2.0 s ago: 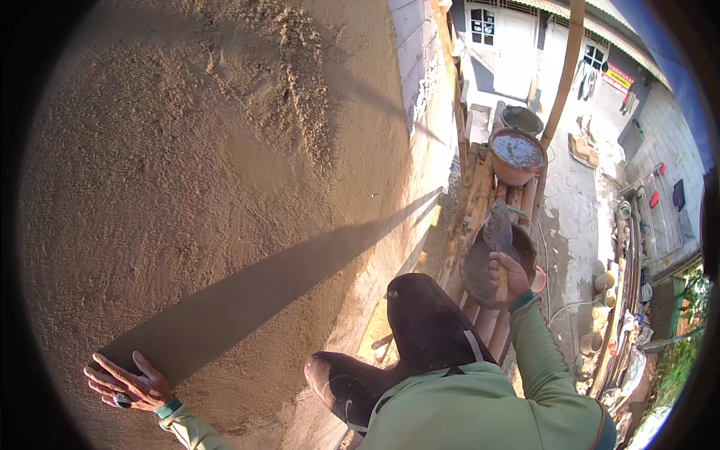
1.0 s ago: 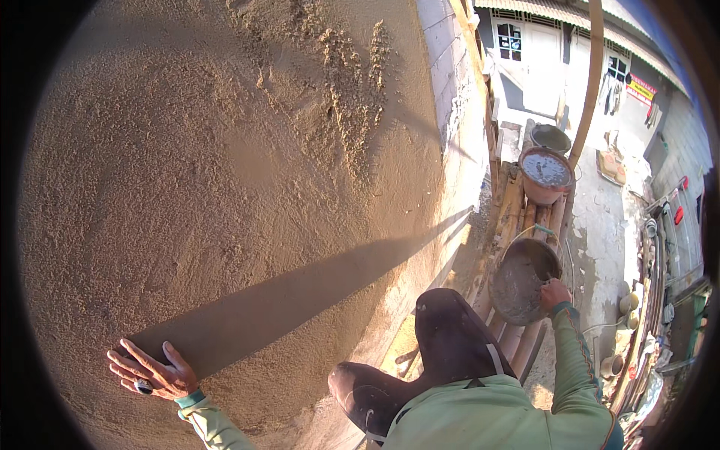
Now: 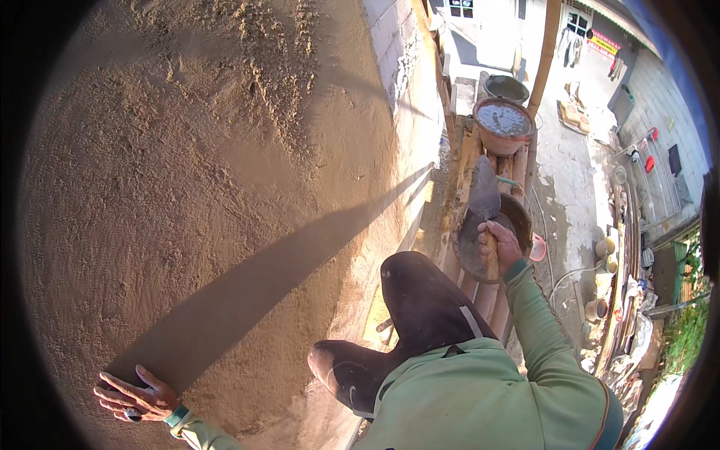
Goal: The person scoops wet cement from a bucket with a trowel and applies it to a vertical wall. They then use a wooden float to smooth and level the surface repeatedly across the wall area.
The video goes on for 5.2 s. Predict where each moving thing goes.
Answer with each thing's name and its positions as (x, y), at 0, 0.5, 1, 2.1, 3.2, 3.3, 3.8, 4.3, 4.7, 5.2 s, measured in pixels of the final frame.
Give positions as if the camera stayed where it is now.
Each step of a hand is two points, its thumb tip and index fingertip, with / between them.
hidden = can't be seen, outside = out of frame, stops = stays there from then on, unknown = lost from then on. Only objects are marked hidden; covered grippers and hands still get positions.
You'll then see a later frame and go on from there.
wooden-handled pointed trowel: (486, 206) (480, 254) (482, 212) (517, 240) (485, 253) (485, 241) (553, 80) (484, 192) (486, 244) (495, 226)
right hand: (492, 223)/(484, 230) (478, 251)/(476, 259) (491, 232)/(482, 234) (513, 260)/(515, 253) (494, 264)/(491, 277) (495, 257)/(489, 269) (509, 90)/(509, 79) (483, 227)/(491, 220) (482, 274)/(480, 272) (496, 243)/(492, 248)

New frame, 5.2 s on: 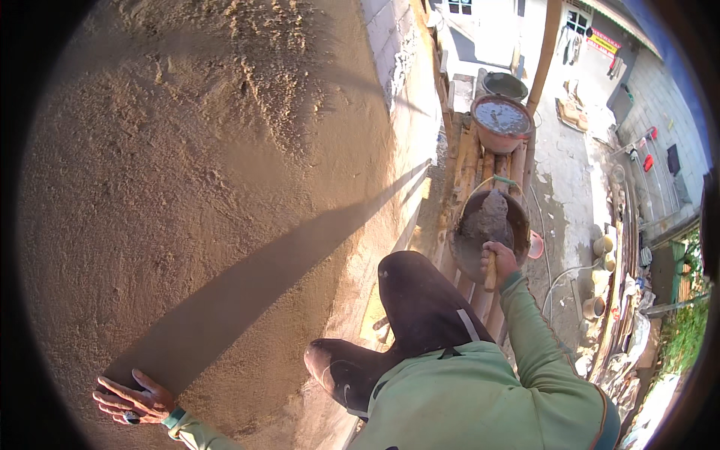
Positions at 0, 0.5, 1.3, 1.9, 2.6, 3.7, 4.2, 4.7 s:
wooden-handled pointed trowel: (494, 225) (624, 144) (504, 230) (487, 237) (445, 94) (443, 250) (514, 240) (491, 257)
right hand: (495, 243)/(490, 247) (593, 142)/(597, 124) (499, 252)/(502, 251) (499, 256)/(495, 265) (425, 205)/(433, 179) (449, 253)/(452, 240) (522, 232)/(530, 237) (502, 266)/(502, 279)

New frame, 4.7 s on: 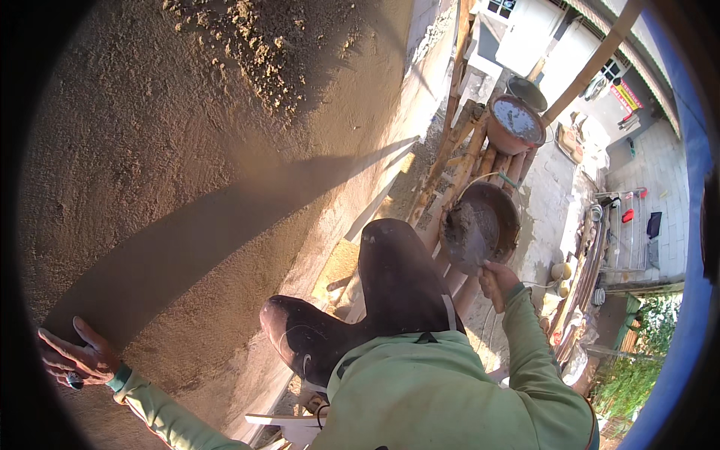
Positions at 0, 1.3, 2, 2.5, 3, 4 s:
wooden-handled pointed trowel: (477, 250) (495, 180) (473, 242) (524, 173) (693, 164) (455, 235)
right hand: (486, 261)/(482, 274) (488, 210)/(492, 202) (473, 261)/(472, 267) (525, 186)/(512, 180) unknown

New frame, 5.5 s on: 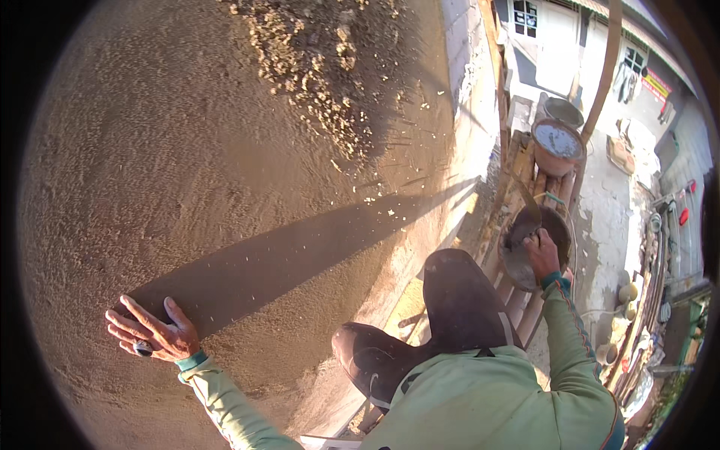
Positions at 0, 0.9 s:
wooden-handled pointed trowel: (532, 210) (534, 264)
right hand: (526, 242)/(535, 237) (534, 282)/(531, 288)

